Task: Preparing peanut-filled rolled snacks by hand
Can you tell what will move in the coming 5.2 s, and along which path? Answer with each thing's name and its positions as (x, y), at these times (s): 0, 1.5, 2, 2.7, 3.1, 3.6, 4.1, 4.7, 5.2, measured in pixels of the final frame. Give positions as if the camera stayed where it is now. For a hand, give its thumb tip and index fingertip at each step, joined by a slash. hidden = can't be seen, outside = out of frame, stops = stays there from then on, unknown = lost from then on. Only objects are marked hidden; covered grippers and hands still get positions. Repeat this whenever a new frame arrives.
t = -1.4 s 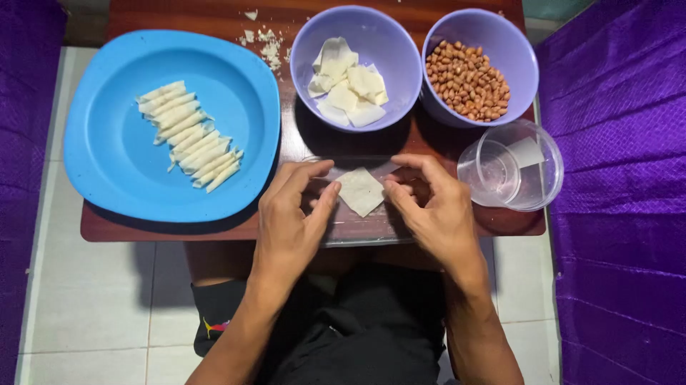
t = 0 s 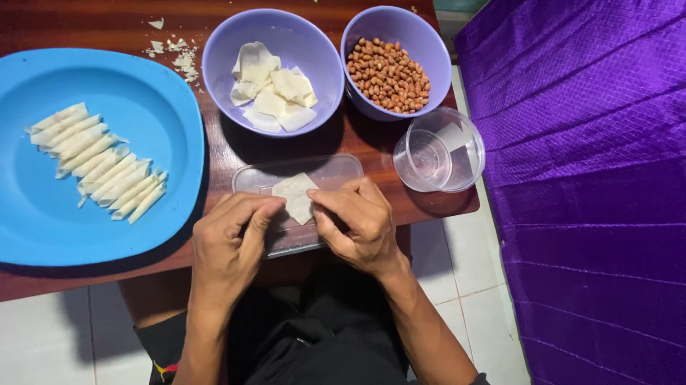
small white pastry wrapper: (297, 197) (297, 213) (297, 213) (297, 213) (297, 213) (297, 213) (297, 213) (297, 213) (288, 213)
left hand: (279, 202)/(289, 207) (379, 55)/(382, 39) (380, 51)/(383, 37) (378, 57)/(380, 43) (377, 60)/(379, 46) (379, 61)/(381, 46) (372, 65)/(375, 51) (277, 226)/(280, 211) (277, 248)/(277, 238)
right hand: (313, 209)/(309, 197) (401, 66)/(390, 51) (434, 53)/(413, 42) (414, 66)/(409, 69) (423, 86)/(402, 65) (420, 91)/(419, 85) (415, 90)/(403, 74) (307, 249)/(298, 238) (295, 244)/(284, 235)

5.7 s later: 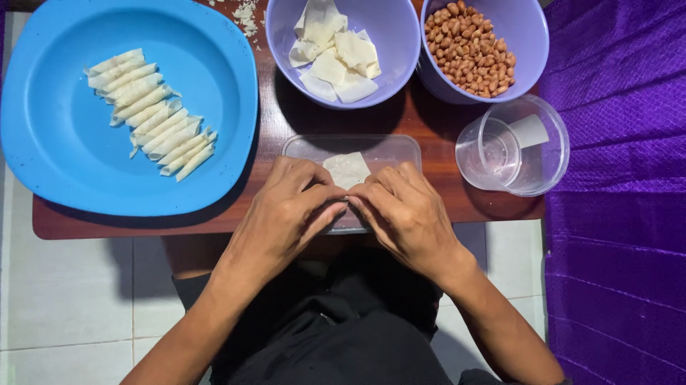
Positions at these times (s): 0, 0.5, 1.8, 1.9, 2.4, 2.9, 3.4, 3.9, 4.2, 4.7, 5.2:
pinch of peanuts: hidden hidden hidden hidden (319, 177) (320, 182) (324, 183) (352, 195) hidden hidden hidden
left hand: (343, 206)/(344, 195) (344, 201)/(340, 194) (349, 192)/(345, 185) (341, 189)/(338, 179) (317, 187)/(313, 176) (314, 189)/(314, 178) (318, 189)/(313, 181) (349, 194)/(345, 187) stops

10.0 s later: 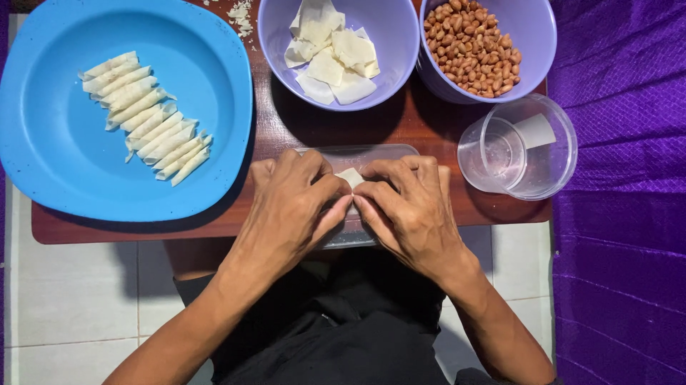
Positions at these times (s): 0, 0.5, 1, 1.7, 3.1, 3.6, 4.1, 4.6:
small white pastry wrapper: (349, 179) (348, 178) (349, 179) (339, 183) (345, 173) (374, 171) (432, 172) (436, 174)
left hand: (349, 200)/(344, 192) (345, 200)/(344, 190) (342, 198)/(338, 188) (343, 209)/(348, 195) (351, 180)/(349, 188) (382, 176)/(377, 188) (431, 184)/(433, 185) (433, 184)/(432, 189)
right hand: (356, 200)/(358, 191) (355, 200)/(354, 188) (353, 198)/(355, 187) (351, 194)/(356, 183) (399, 180)/(396, 167) (439, 207)/(419, 196) (535, 170)/(500, 162) (549, 252)/(473, 186)

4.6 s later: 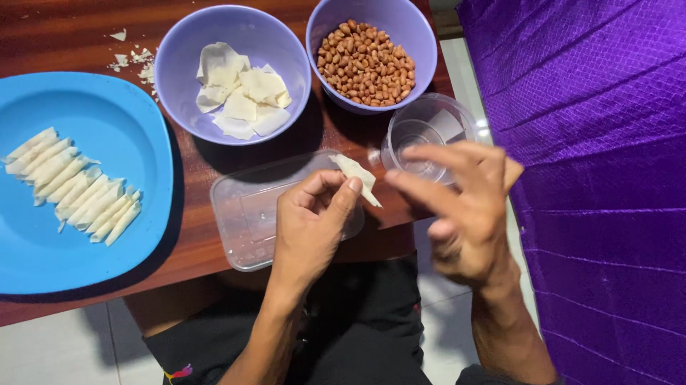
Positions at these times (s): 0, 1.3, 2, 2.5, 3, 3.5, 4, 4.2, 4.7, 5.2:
small white pastry wrapper: (357, 178) (318, 191) (223, 218) outside outside outside outside stops
small white pastry wrapper: hidden hidden hidden hidden hidden hidden hidden hidden (139, 73) (204, 67)
left hand: (356, 187)/(358, 192) (328, 200)/(326, 205) (239, 240)/(215, 231) outside outside outside outside outside (118, 141)/(114, 126) (129, 104)/(132, 93)
right hand: (437, 227)/(385, 181) (342, 194)/(328, 195) (228, 232)/(218, 236) outside/(9, 176) outside outside outside outside (206, 79)/(194, 68) (198, 54)/(184, 37)

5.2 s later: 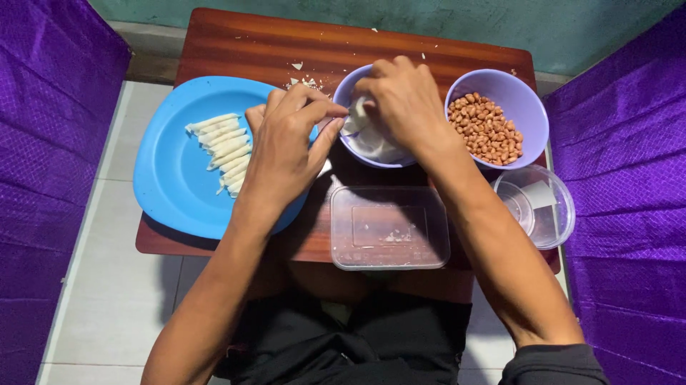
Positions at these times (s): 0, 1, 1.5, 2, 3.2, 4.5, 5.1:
small white pastry wrapper: (362, 109) (398, 185) (384, 218) (385, 219) (387, 223) (391, 229) (396, 229)
left hand: (341, 122)/(344, 116) (394, 179)/(399, 168) (378, 204)/(381, 191) (377, 217)/(381, 205) (371, 226)/(393, 197) (383, 204)/(393, 183) (392, 226)/(399, 201)
right hand: (365, 100)/(361, 86) (411, 172)/(401, 157) (405, 217)/(401, 196) (402, 218)/(399, 205) (404, 223)/(400, 204) (405, 226)/(398, 203) (414, 220)/(408, 201)

